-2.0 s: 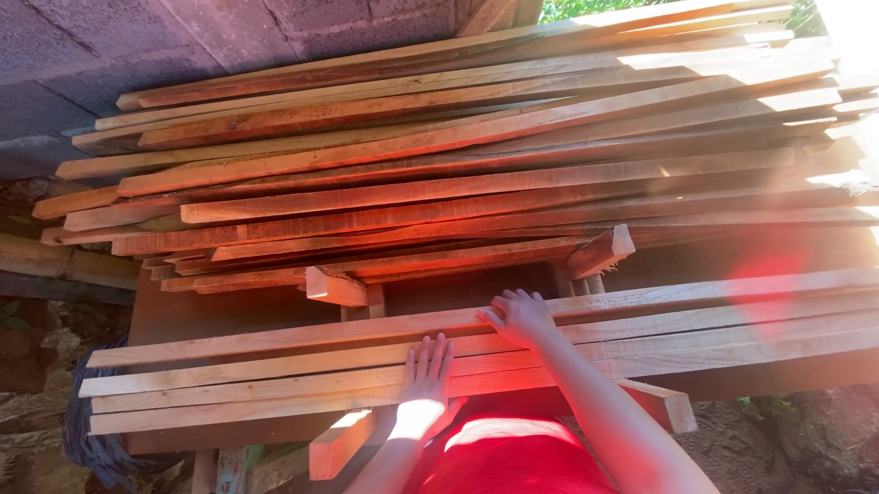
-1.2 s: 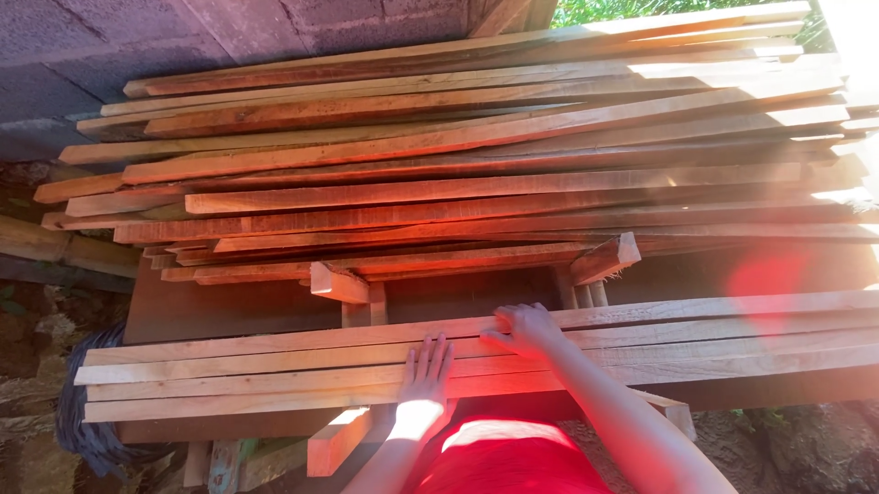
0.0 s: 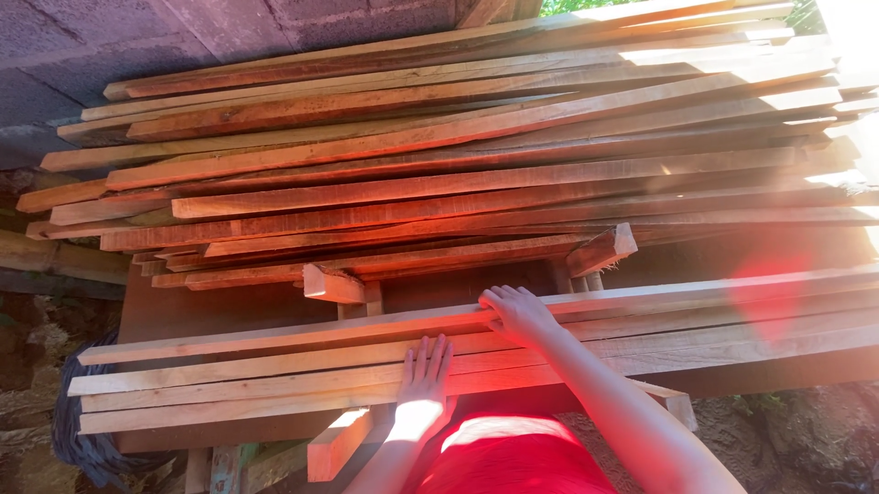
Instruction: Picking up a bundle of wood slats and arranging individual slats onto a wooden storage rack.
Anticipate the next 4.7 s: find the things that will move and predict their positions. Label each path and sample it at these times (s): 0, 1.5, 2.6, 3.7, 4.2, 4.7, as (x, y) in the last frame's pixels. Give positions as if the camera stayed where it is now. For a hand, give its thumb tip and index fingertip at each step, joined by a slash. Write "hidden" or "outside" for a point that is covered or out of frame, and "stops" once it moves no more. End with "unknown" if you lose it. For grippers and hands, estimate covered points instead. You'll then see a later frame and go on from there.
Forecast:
left hand: (454, 391)/(447, 343) (453, 385)/(445, 342) (463, 402)/(454, 319) (467, 395)/(454, 355) stops
right hand: (491, 323)/(488, 306) (472, 329)/(485, 314) (478, 309)/(508, 310) (503, 370)/(510, 350) stops

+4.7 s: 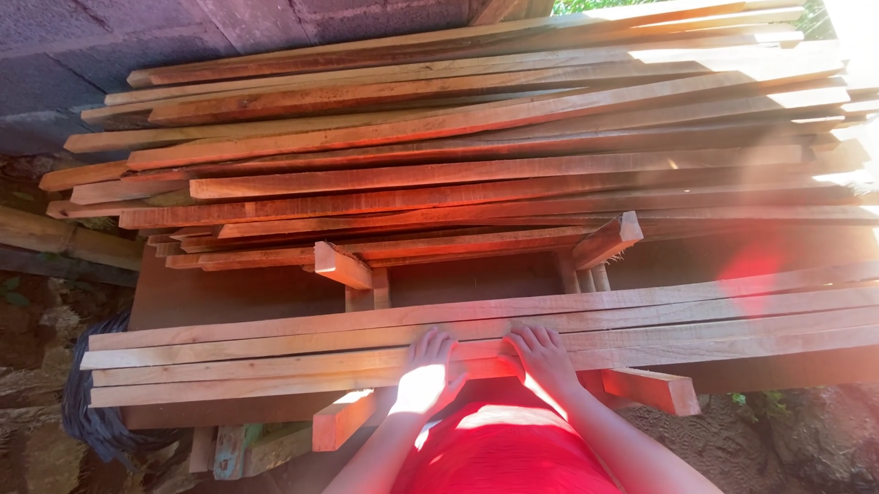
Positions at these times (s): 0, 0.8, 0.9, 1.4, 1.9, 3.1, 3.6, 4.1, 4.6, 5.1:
left hand: (462, 376)/(453, 346) (455, 361)/(453, 337) (451, 368)/(450, 343) (445, 369)/(440, 348) (442, 362)/(440, 341) (435, 377)/(416, 342) (435, 364)/(433, 344) (427, 386)/(404, 357) (418, 401)/(407, 369) (415, 399)/(405, 371)
right hand: (504, 356)/(511, 337) (507, 356)/(512, 332) (507, 359)/(517, 333) (499, 361)/(500, 338) (499, 356)/(502, 335) (478, 319)/(492, 296) (478, 320)/(492, 297) (458, 364)/(454, 340) (435, 357)/(445, 346) (425, 357)/(422, 337)

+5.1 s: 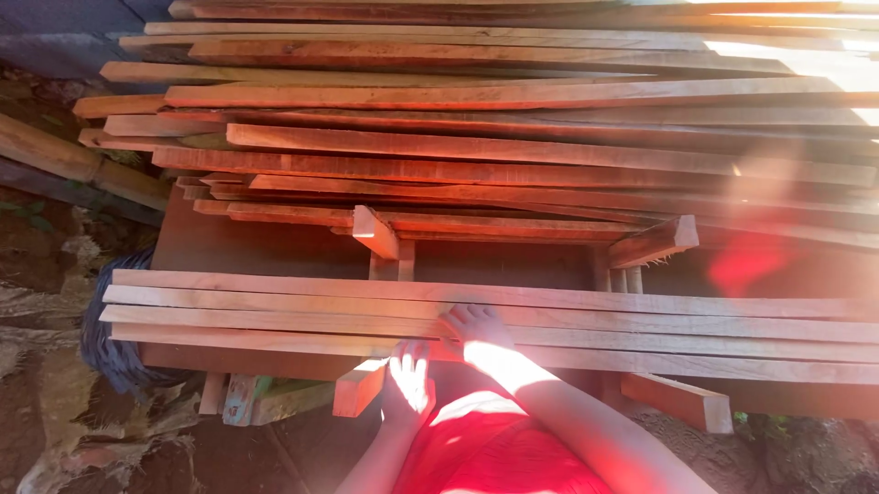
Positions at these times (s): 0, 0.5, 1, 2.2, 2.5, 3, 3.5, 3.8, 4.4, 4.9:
long pale wooden slat: (503, 295) (503, 295) (503, 295) (503, 295) (503, 295) (503, 295) (503, 295) (503, 295) (503, 295) (516, 278)
left hand: (429, 379)/(421, 349) (440, 370)/(428, 345) (460, 352)/(456, 329) (457, 357)/(457, 333) (458, 345)/(458, 323) (459, 346)/(458, 322) (460, 348)/(456, 327) (451, 345)/(448, 324) stops
right hand: (445, 340)/(444, 319) (451, 336)/(452, 324) (512, 317)/(524, 284) (523, 360)/(530, 337) (520, 345)/(530, 324) (519, 347)/(518, 323) (518, 349)/(517, 326) (511, 347)/(507, 325) (507, 344)/(510, 317) (499, 325)/(499, 303)

